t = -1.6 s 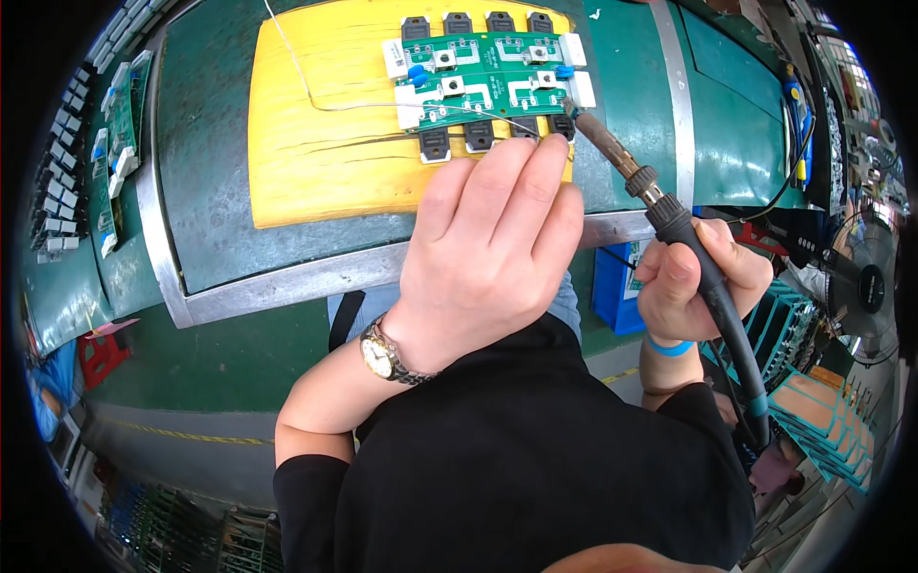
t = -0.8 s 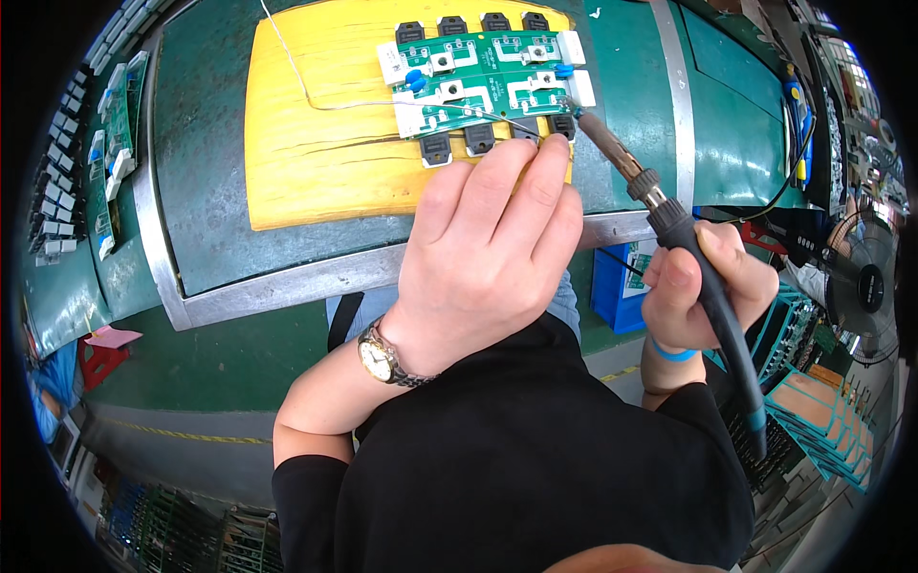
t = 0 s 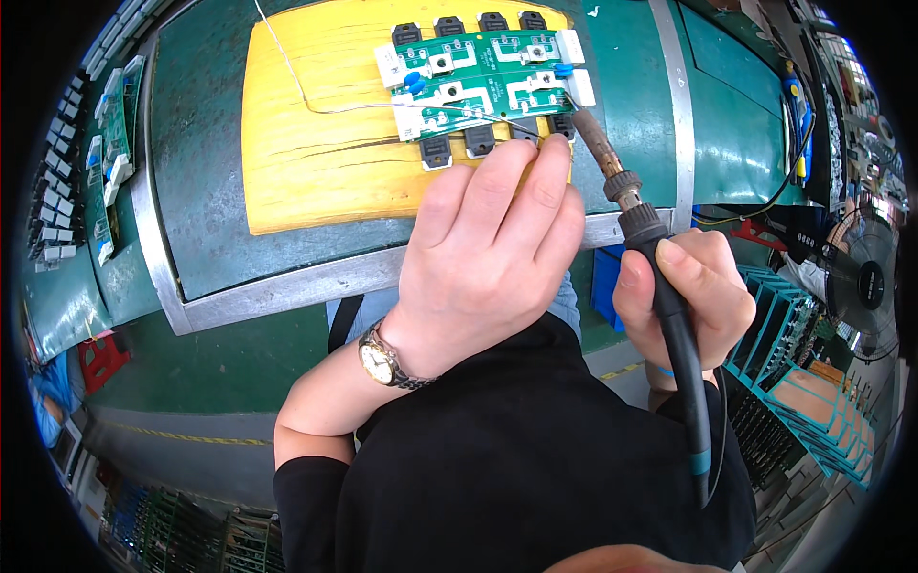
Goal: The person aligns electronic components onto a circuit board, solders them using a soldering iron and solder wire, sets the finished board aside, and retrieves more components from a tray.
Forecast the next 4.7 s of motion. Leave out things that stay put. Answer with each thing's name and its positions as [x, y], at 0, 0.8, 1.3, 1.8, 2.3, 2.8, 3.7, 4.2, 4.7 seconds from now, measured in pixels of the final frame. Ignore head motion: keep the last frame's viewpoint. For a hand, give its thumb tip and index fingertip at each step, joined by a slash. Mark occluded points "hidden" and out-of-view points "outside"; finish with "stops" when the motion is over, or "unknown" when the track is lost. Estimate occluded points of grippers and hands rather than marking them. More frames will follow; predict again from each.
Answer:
soldering iron with black handle: [647, 238] [696, 244] [718, 244] [701, 213] [680, 211] [677, 206] [700, 216] [671, 202] [677, 201]
length of silver solder wire: [313, 110] [313, 110] [288, 56] [192, 76] [221, 89] [229, 95] [211, 54] [217, 86] [215, 81]
left hand: [547, 213]/[554, 194] [545, 215]/[553, 200] [431, 123]/[455, 96] [361, 63]/[374, 54] [404, 105]/[414, 101] [406, 113]/[414, 109] [382, 88]/[385, 84] [378, 107]/[382, 106] [383, 109]/[390, 107]
right hand: [597, 258]/[671, 239] [661, 283]/[740, 258] [684, 290]/[757, 253] [719, 248]/[723, 210] [706, 240]/[707, 202] [696, 231]/[706, 202] [716, 245]/[720, 208] [708, 230]/[695, 188] [701, 226]/[698, 192]

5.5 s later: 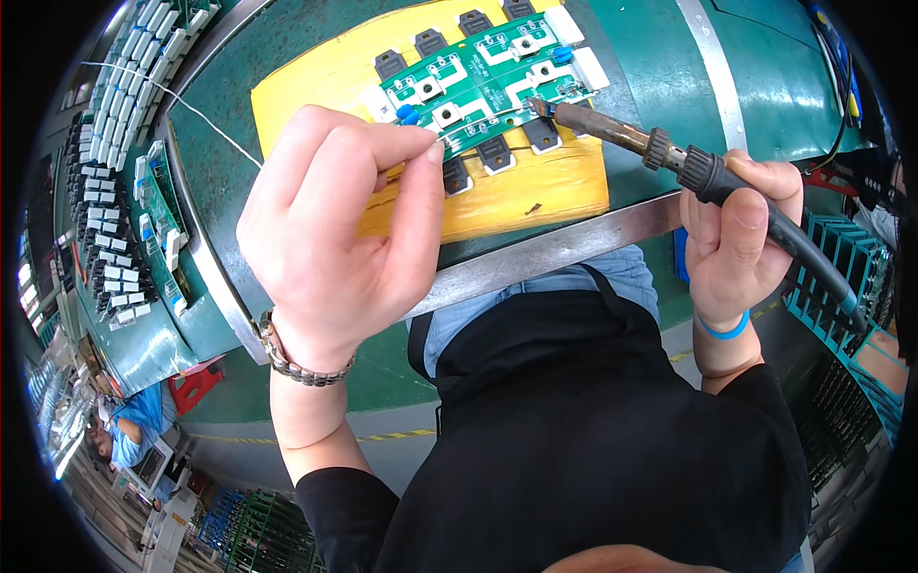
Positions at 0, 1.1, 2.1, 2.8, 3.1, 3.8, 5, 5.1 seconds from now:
soldering iron with black handle: hidden [700, 178] [685, 181] [686, 182] [708, 181] [687, 184] [660, 182] [656, 180]
length of silver solder wire: [260, 166] [220, 142] [266, 230] [328, 211] [327, 214] [256, 239] [250, 229] [248, 225]
left hand: [408, 147]/[413, 143] [365, 131]/[374, 109] [409, 200]/[397, 186] [489, 223]/[490, 220] [488, 221]/[487, 217] [392, 202]/[392, 189] [381, 196]/[372, 190] [384, 194]/[377, 187]

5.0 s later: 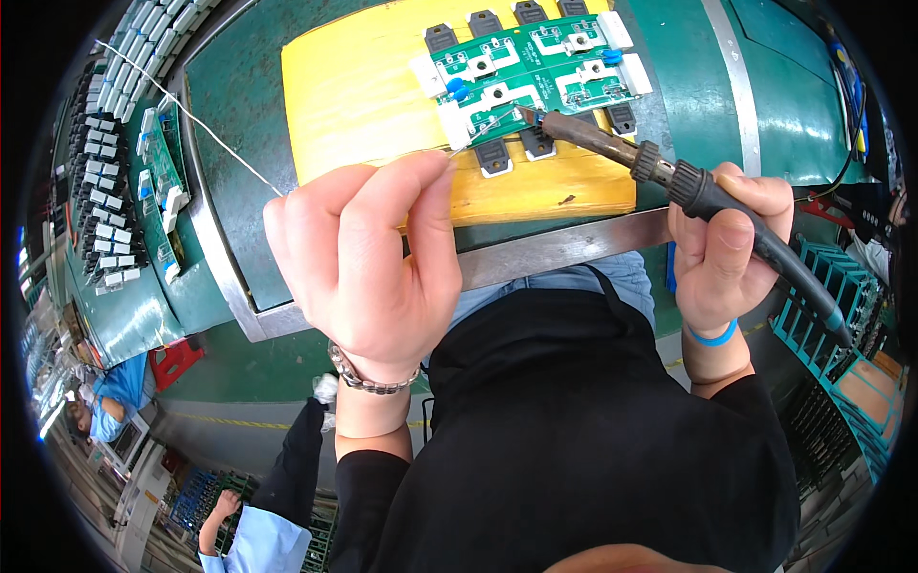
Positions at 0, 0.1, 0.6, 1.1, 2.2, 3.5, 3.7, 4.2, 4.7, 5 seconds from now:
soldering iron with black handle: [696, 191] [692, 189] [704, 192] [730, 199] [689, 192] [680, 194] [686, 196] [674, 205] [667, 206] [726, 219]
length of silver solder wire: [273, 188] [272, 183] [292, 199] [317, 203] [259, 209] [278, 194] [271, 220] [274, 208] [288, 187] [282, 210]
left hand: [420, 170]/[417, 160] [423, 168]/[423, 158] [449, 212]/[458, 203] [486, 220]/[494, 209] [426, 193]/[428, 184] [448, 184]/[462, 169] [437, 202]/[447, 191] [449, 212]/[454, 197] [453, 187]/[472, 181] [450, 211]/[462, 214]
right hand: [731, 224]/[722, 170] [719, 222]/[724, 177] [729, 226]/[731, 180] [763, 241]/[751, 182] [723, 231]/[721, 173] [711, 234]/[715, 172] [726, 246]/[722, 176] [699, 257]/[712, 185] [694, 262]/[703, 183] [750, 305]/[754, 197]

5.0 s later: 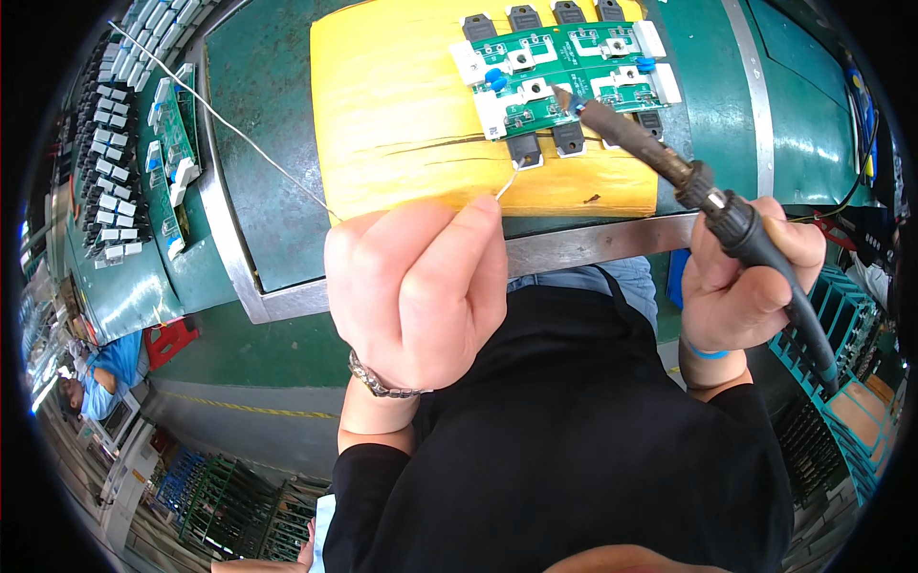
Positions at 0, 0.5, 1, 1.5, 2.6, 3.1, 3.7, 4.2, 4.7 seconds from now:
soldering iron with black handle: [737, 226] [814, 198] [812, 200] [805, 205] [742, 125] [660, 124] [734, 76] [746, 94] [748, 182]
length of silver solder wire: [298, 185] [271, 174] [238, 53] stops
green circuit board with black transistors: [565, 74] [565, 74] [565, 74] [568, 94] [576, 96] [526, 87] [530, 50] [544, 45] [543, 45]
yellow rectangular pad: [485, 110] [485, 110] [485, 110] [485, 110] [488, 96] [463, 90] [481, 123] [549, 145] [561, 141]
left hand: [467, 199]/[483, 201] [438, 206]/[446, 185] [460, 150]/[448, 24] [504, 201]/[504, 56] [446, 88]/[466, 51] [350, 48]/outside [360, 157]/[353, 105] [449, 268]/[446, 194] [387, 28]/outside
right hand: [757, 310]/[764, 207] [847, 264]/[833, 192] [833, 246]/[830, 202] [817, 241]/[819, 205] [631, 191]/[702, 139] [582, 213]/[652, 131] [645, 121]/[703, 77] [670, 131]/[727, 90] [622, 278]/[707, 209]

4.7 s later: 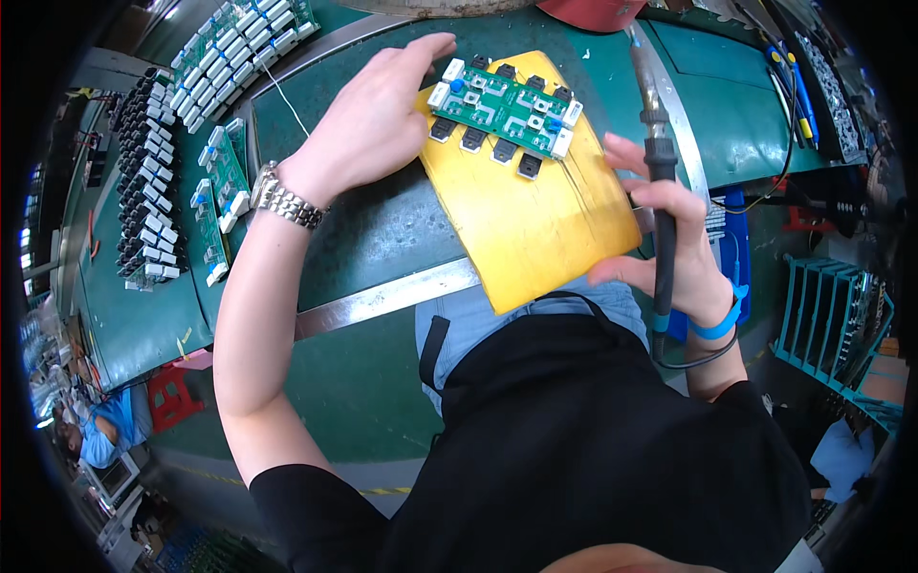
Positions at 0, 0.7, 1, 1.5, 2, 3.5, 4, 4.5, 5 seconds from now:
soldering iron with black handle: [661, 165] [637, 80] [625, 106] [579, 65] [577, 71] [575, 74] [573, 70] [542, 89] [524, 84]
green circuit board with black transistors: [505, 110] [402, 130] [435, 128] [443, 128] [447, 130] [445, 128] [446, 125] [453, 122] [441, 123]
yellow rectangular pad: [528, 180] [492, 142] stops
left hand: [396, 106]/[442, 40] [333, 182]/[322, 114] [385, 142]/[400, 58] [444, 163]/[453, 74] [448, 160]/[458, 86] [447, 148]/[455, 84] [448, 148]/[456, 83] [449, 151]/[452, 86] [437, 154]/[438, 93]
right hand: [590, 270]/[633, 191] [611, 129]/[617, 88] [575, 167]/[601, 121] [521, 135]/[553, 76] [518, 137]/[550, 76] [513, 133]/[547, 79] [514, 130]/[547, 77] [514, 131]/[528, 82] [498, 136]/[513, 87]

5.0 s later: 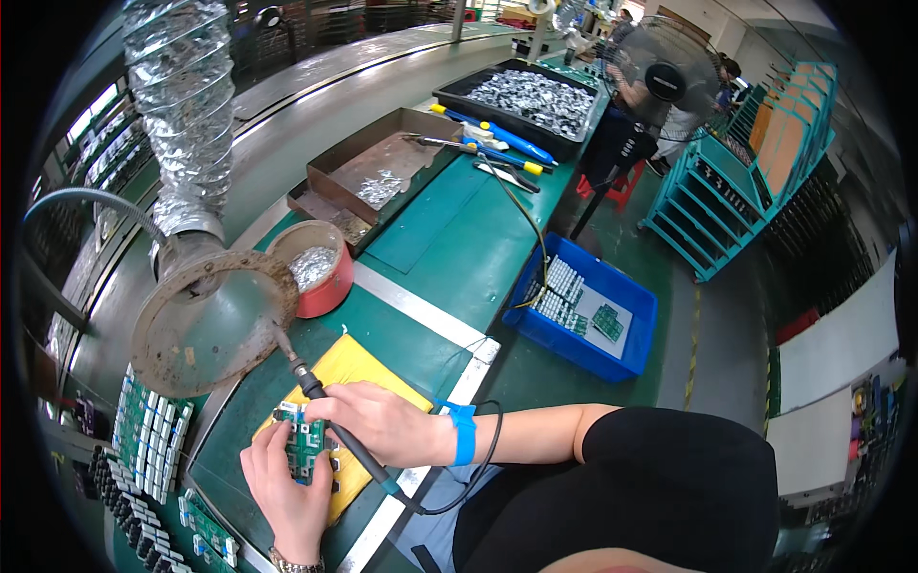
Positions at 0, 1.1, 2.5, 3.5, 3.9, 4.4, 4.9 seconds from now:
soldering iron with black handle: [318, 397] [327, 378] [322, 403] [364, 378] [369, 385] [365, 416] [356, 402]
length of silver solder wire: [225, 483] [225, 483] hidden [255, 471] [282, 544] [263, 556] [283, 537]
green circuit board with black transistors: [303, 443] [303, 442] [302, 449] [294, 459] stops
left hand: [316, 461]/[286, 429] [321, 455]/[291, 422] [337, 487]/[268, 416] [339, 536]/[319, 529] [351, 562]/[336, 563] [364, 528]/[355, 534] [378, 503]/[362, 513]
right hand: [333, 435]/[313, 409] [341, 422]/[319, 401] [341, 461]/[316, 426] [387, 402]/[372, 380] [392, 428]/[379, 392] [386, 484]/[372, 451] [369, 450]/[360, 425]

